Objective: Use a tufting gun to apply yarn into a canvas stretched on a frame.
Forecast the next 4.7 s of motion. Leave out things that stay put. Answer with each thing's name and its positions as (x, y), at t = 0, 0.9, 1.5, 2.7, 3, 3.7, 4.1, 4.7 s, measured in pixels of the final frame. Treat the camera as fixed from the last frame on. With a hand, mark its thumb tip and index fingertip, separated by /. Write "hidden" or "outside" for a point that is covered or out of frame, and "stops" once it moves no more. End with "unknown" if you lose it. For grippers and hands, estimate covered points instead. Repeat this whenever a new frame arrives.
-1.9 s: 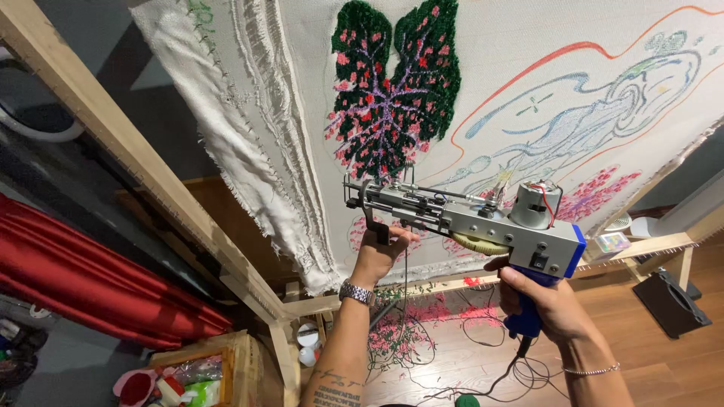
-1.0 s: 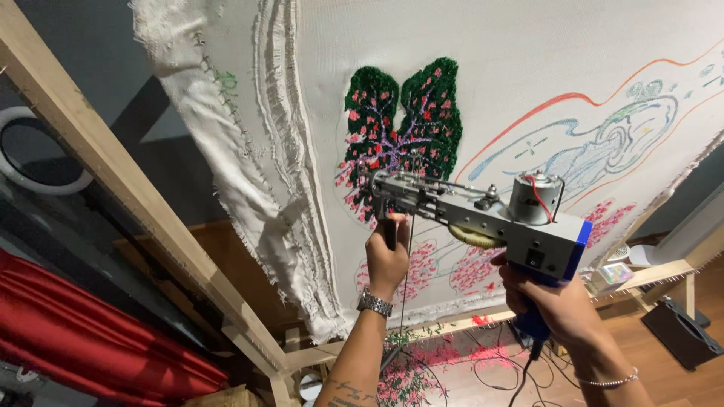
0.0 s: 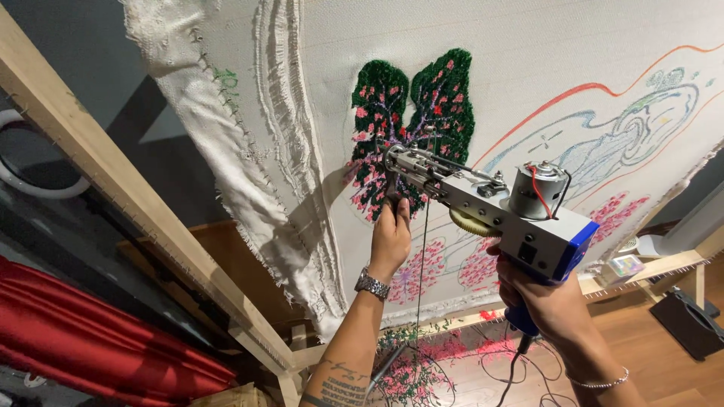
silver and blue tufting gun: (486, 207) (461, 199) (488, 211) (445, 191) (453, 195) (497, 202) (484, 199) (472, 198)
left hand: (404, 202)/(404, 201) (391, 186)/(391, 183) (399, 205)/(402, 198) (384, 174)/(372, 168) (389, 175)/(381, 166) (436, 195)/(433, 194) (428, 207)/(422, 210) (426, 207)/(423, 209)
right hand: (500, 268)/(496, 257) (466, 245)/(466, 237) (503, 273)/(496, 256) (448, 242)/(445, 234) (457, 243)/(456, 230) (513, 263)/(503, 243) (501, 256)/(494, 242) (488, 251)/(483, 239)

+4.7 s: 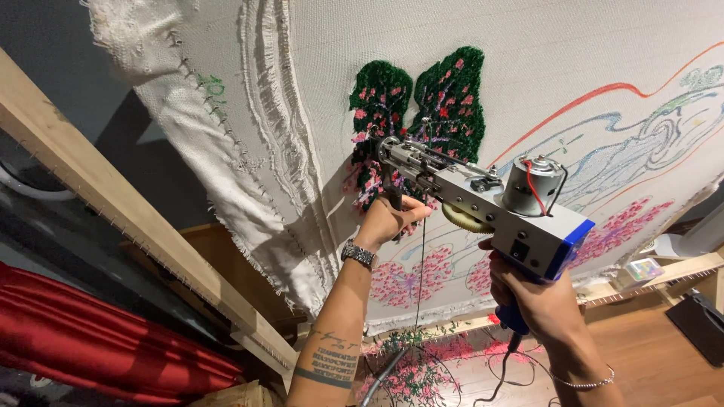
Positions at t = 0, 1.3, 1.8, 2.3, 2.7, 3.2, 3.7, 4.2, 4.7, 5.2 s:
silver and blue tufting gun: (477, 206) (471, 198) (514, 216) (488, 210) (467, 195) (451, 190) (459, 188) (505, 203) (488, 205) (482, 197)
left hand: (429, 211)/(426, 213) (422, 187)/(420, 173) (442, 211)/(439, 212) (429, 218)/(423, 221) (428, 202)/(426, 199) (413, 185)/(406, 173) (409, 180)/(407, 173) (435, 198)/(436, 193) (431, 200)/(429, 201) (424, 208)/(417, 205)
right hand: (491, 266)/(486, 252) (480, 253)/(475, 237) (542, 291)/(542, 272) (505, 272)/(496, 256) (480, 254)/(473, 242) (458, 247)/(455, 239) (465, 244)/(463, 234) (523, 269)/(513, 250) (504, 265)/(496, 251) (496, 258)/(490, 244)

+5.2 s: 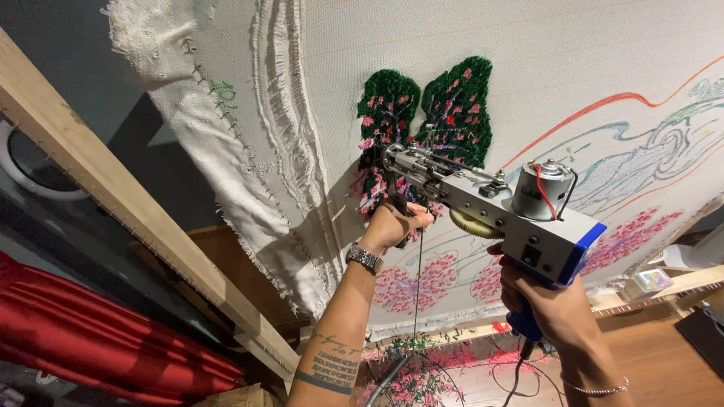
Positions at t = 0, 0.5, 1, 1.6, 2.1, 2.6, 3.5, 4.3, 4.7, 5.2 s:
silver and blue tufting gun: (490, 210) (472, 204) (453, 202) (487, 203) (513, 219) (495, 210) (464, 201) (506, 208) (514, 214) (492, 202)
left hand: (431, 219)/(424, 215) (434, 206)/(432, 206) (415, 191)/(407, 183) (434, 193)/(435, 188) (445, 217)/(440, 217) (433, 215)/(426, 216) (423, 191)/(416, 181) (443, 200)/(447, 205) (444, 221)/(440, 224) (437, 211)/(430, 213)
right hand: (505, 273)/(498, 258) (487, 266)/(481, 251) (461, 256)/(459, 250) (500, 261)/(496, 248) (534, 287)/(522, 266) (510, 268)/(503, 257) (473, 262)/(469, 254) (527, 278)/(514, 258) (536, 278)/(523, 260) (510, 260)/(502, 248)

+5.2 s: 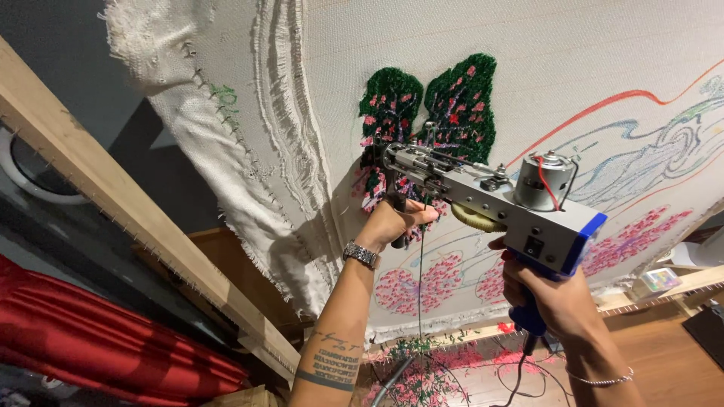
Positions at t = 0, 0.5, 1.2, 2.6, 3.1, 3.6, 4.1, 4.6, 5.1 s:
silver and blue tufting gun: (490, 206) (462, 202) (475, 200) (493, 217) (449, 208) (442, 209) (452, 209) (455, 210) (497, 204)
left hand: (435, 215)/(428, 217) (420, 195)/(416, 190) (416, 188)/(410, 175) (440, 210)/(441, 214) (411, 191)/(409, 197) (402, 194)/(396, 206) (407, 193)/(400, 187) (408, 193)/(401, 200) (430, 196)/(432, 195)
right hand: (507, 265)/(500, 253) (472, 257)/(468, 249) (482, 260)/(479, 246) (512, 279)/(498, 262) (457, 266)/(451, 254) (452, 267)/(451, 262) (461, 272)/(457, 259) (466, 263)/(461, 254) (517, 264)/(504, 244)

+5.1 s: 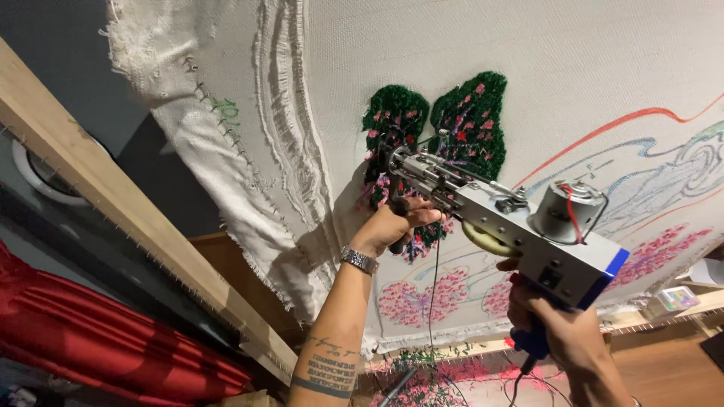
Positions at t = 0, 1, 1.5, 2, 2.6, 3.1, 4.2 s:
silver and blue tufting gun: (503, 228) (501, 233) (466, 223) (456, 233) (459, 232) (503, 252) (565, 281)
left hand: (434, 215)/(438, 213) (431, 234)/(429, 233) (423, 213)/(422, 213) (409, 210)/(406, 205) (409, 209)/(404, 199) (439, 225)/(427, 228) (376, 164)/(373, 164)
right hand: (522, 294)/(509, 272) (523, 300)/(507, 282) (476, 289)/(472, 274) (451, 298)/(446, 283) (452, 295)/(446, 280) (510, 319)/(500, 294) (567, 362)/(554, 329)

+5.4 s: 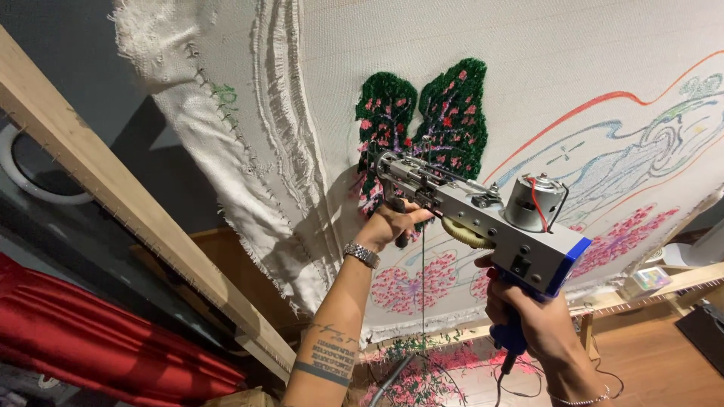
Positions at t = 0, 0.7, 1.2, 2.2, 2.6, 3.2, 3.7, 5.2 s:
silver and blue tufting gun: (480, 220) (440, 205) (436, 204) (518, 234) (547, 252) (553, 256) (563, 269) (568, 270)
left hand: (430, 214)/(430, 218) (401, 194)/(395, 200) (393, 187)/(372, 213) (448, 217)/(451, 208) (367, 157)/(357, 139) (364, 143)/(364, 145) (369, 141)/(360, 135) (367, 149)/(362, 151)
right hand: (496, 284)/(485, 268) (448, 267)/(439, 252) (438, 264)/(433, 253) (529, 308)/(510, 279) (551, 320)/(537, 289) (563, 334)/(548, 303) (578, 352)/(560, 315) (593, 352)/(572, 319)

